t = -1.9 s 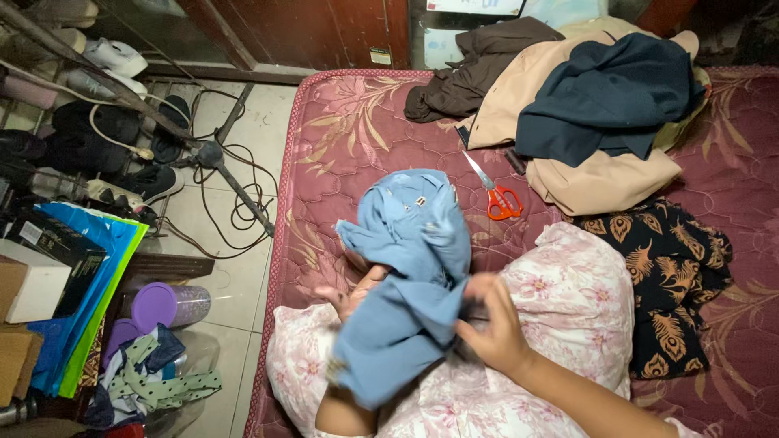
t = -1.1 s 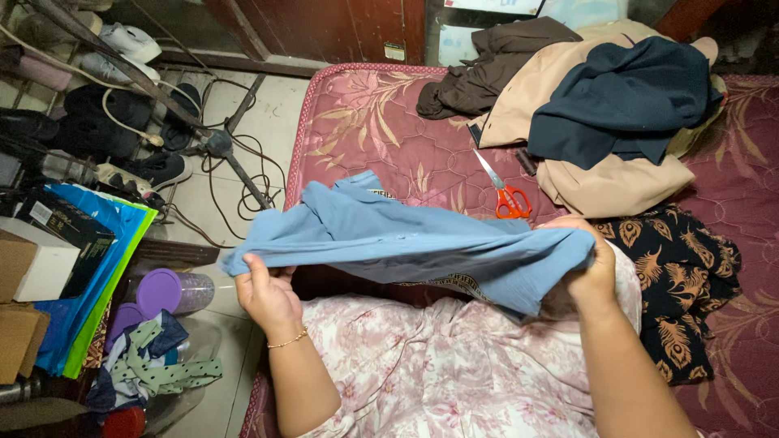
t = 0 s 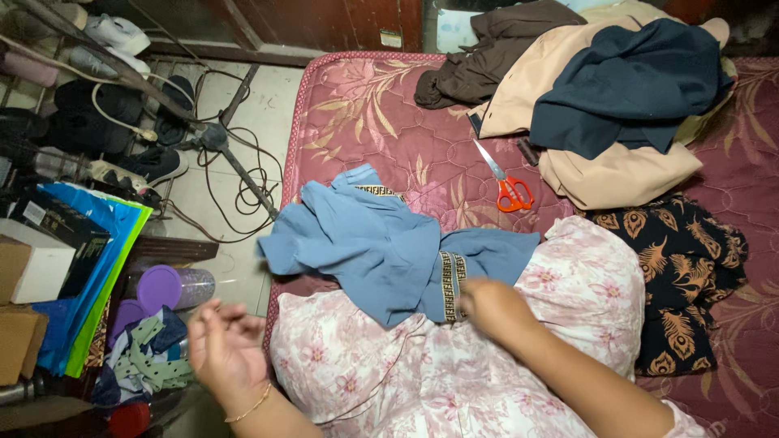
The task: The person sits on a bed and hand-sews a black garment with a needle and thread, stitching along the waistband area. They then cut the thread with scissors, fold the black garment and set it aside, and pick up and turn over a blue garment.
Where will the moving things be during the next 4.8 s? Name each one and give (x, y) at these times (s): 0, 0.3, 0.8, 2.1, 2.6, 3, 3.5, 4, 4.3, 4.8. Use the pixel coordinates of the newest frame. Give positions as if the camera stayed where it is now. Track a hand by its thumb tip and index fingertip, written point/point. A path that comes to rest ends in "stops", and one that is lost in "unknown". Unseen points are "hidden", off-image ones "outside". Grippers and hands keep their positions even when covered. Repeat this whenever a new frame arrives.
light blue garment with patterned trim: (387, 253) (382, 255) (374, 241) (367, 246) (368, 247) (372, 256) (363, 268) (362, 271) (361, 262) (365, 258)
left hand: (214, 311)/(225, 300) (335, 255)/(313, 253) (240, 290)/(255, 268) (345, 267)/(379, 246) (369, 284)/(383, 270) (403, 367)/(392, 361) (367, 256)/(350, 247) (392, 322)/(400, 323) (381, 281)/(389, 281) (396, 278)/(397, 283)
right hand: (459, 302)/(468, 296) (424, 244)/(442, 241) (509, 273)/(512, 265) (423, 292)/(426, 275) (437, 255)/(442, 252) (421, 202)/(424, 196) (381, 317)/(373, 294) (409, 282)/(406, 262) (397, 348)/(394, 307) (398, 358)/(386, 333)

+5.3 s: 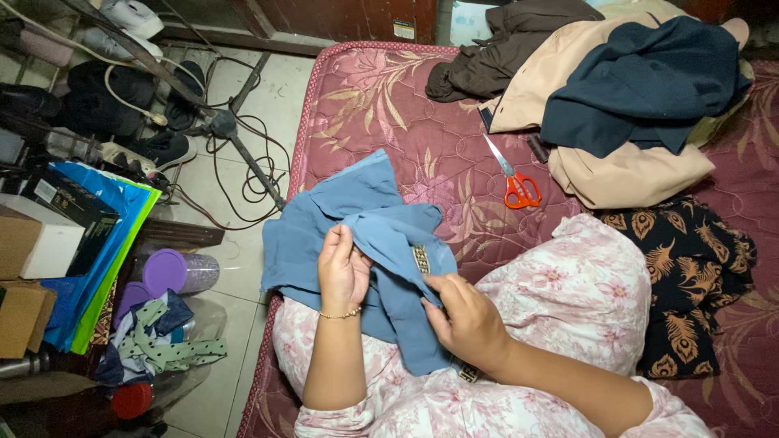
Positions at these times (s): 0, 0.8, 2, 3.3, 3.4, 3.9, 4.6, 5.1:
light blue garment with patterned trim: (369, 249) (362, 250) (403, 235) (434, 235) (438, 229) (430, 216) (443, 237) (421, 244)
left hand: (346, 231)/(353, 229) (419, 315)/(421, 303) (270, 209)/(262, 205) (297, 208)/(291, 207) (298, 204)/(291, 202) (206, 189)/(214, 173) (275, 250)/(290, 228) (312, 248)/(331, 221)
right hand: (426, 305)/(426, 281) (441, 275)/(454, 239) (485, 201)/(481, 200) (582, 194)/(585, 192) (594, 194)/(596, 194) (606, 181)/(612, 176) (552, 207)/(557, 199) (561, 210)/(563, 199)

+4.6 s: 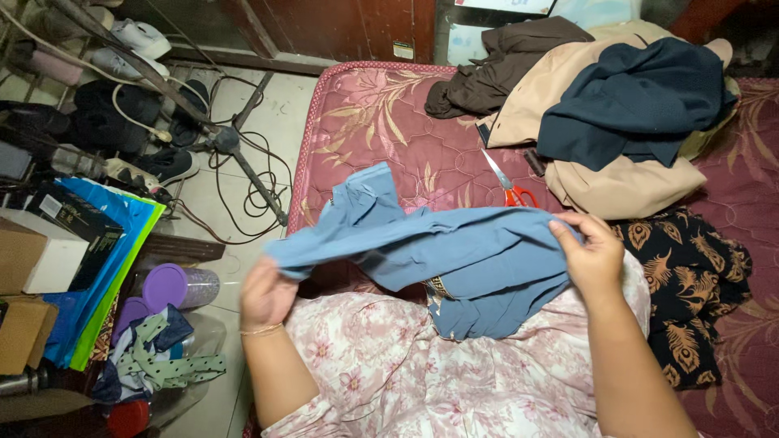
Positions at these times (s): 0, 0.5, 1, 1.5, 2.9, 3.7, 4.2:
light blue garment with patterned trim: (444, 253) (423, 260) (426, 260) (426, 268) (420, 273) (427, 265) (433, 258)
left hand: (279, 265)/(294, 243) (315, 263)/(335, 237) (367, 248)/(376, 218) (409, 256)/(393, 213) (434, 263)/(425, 234) (428, 253)/(419, 229) (418, 253)/(412, 228)
right hand: (552, 225)/(557, 218) (561, 228)/(562, 218) (548, 237)/(547, 227) (519, 238)/(519, 230) (448, 215)/(449, 213) (458, 208)/(462, 202) (388, 315)/(388, 302)

